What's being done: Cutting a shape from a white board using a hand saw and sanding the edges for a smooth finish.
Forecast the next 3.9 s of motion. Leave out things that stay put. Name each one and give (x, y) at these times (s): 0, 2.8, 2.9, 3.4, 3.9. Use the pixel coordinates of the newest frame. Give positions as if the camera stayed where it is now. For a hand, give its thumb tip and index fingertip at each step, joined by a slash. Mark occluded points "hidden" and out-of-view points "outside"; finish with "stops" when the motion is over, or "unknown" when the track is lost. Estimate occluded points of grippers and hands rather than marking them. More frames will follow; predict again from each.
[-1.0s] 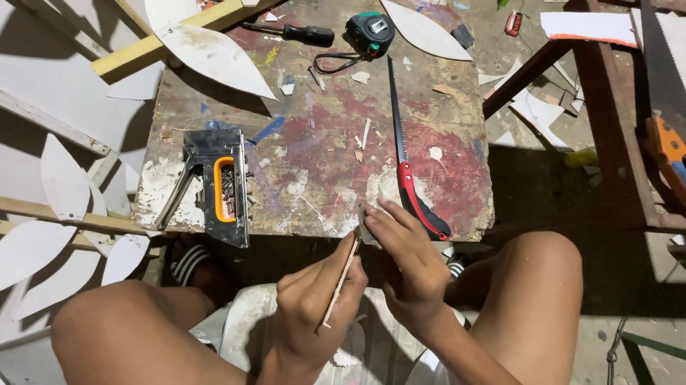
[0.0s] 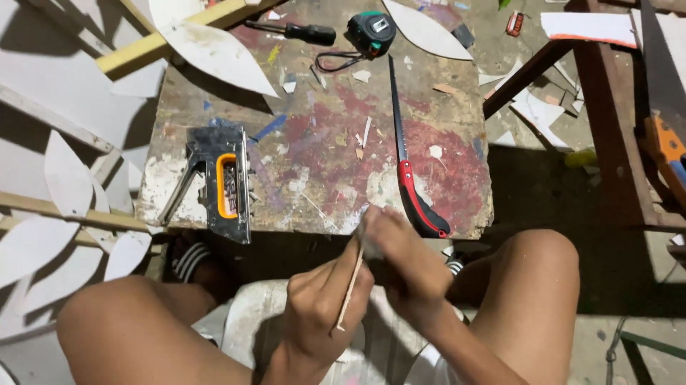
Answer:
white leaf-shaped board piece: (350, 286) (388, 248) (389, 267) (378, 257) (367, 256)
gray sandpaper piece: (370, 241) (389, 296) (409, 267) (400, 266) (379, 258)
left hand: (361, 263)/(357, 239) (378, 269)/(398, 236) (370, 292)/(396, 231) (371, 269)/(376, 212) (362, 277)/(367, 213)
right hand: (384, 257)/(369, 235) (431, 287)/(411, 257) (449, 284)/(416, 240) (419, 268)/(399, 243) (412, 265)/(387, 237)

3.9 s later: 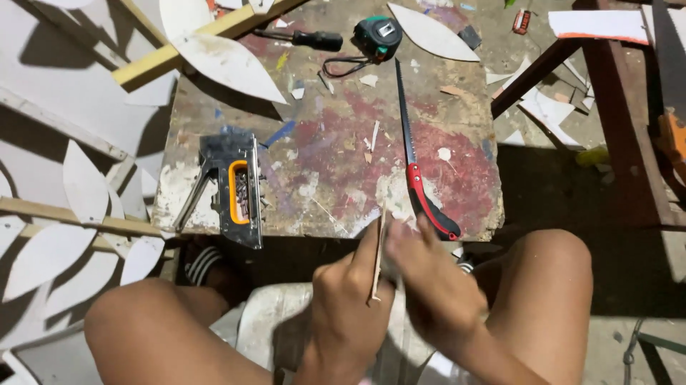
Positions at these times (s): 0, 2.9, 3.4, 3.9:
white leaf-shaped board piece: (378, 259) (365, 250) (374, 252) (369, 262)
gray sandpaper piece: (390, 260) (375, 256) (384, 223) (377, 269)
left hand: (374, 280)/(377, 216) (378, 252)/(384, 240) (386, 246)/(386, 236) (379, 260)/(375, 259)
right hand: (423, 267)/(398, 240) (395, 279)/(379, 248) (406, 245)/(391, 233) (401, 267)/(385, 235)

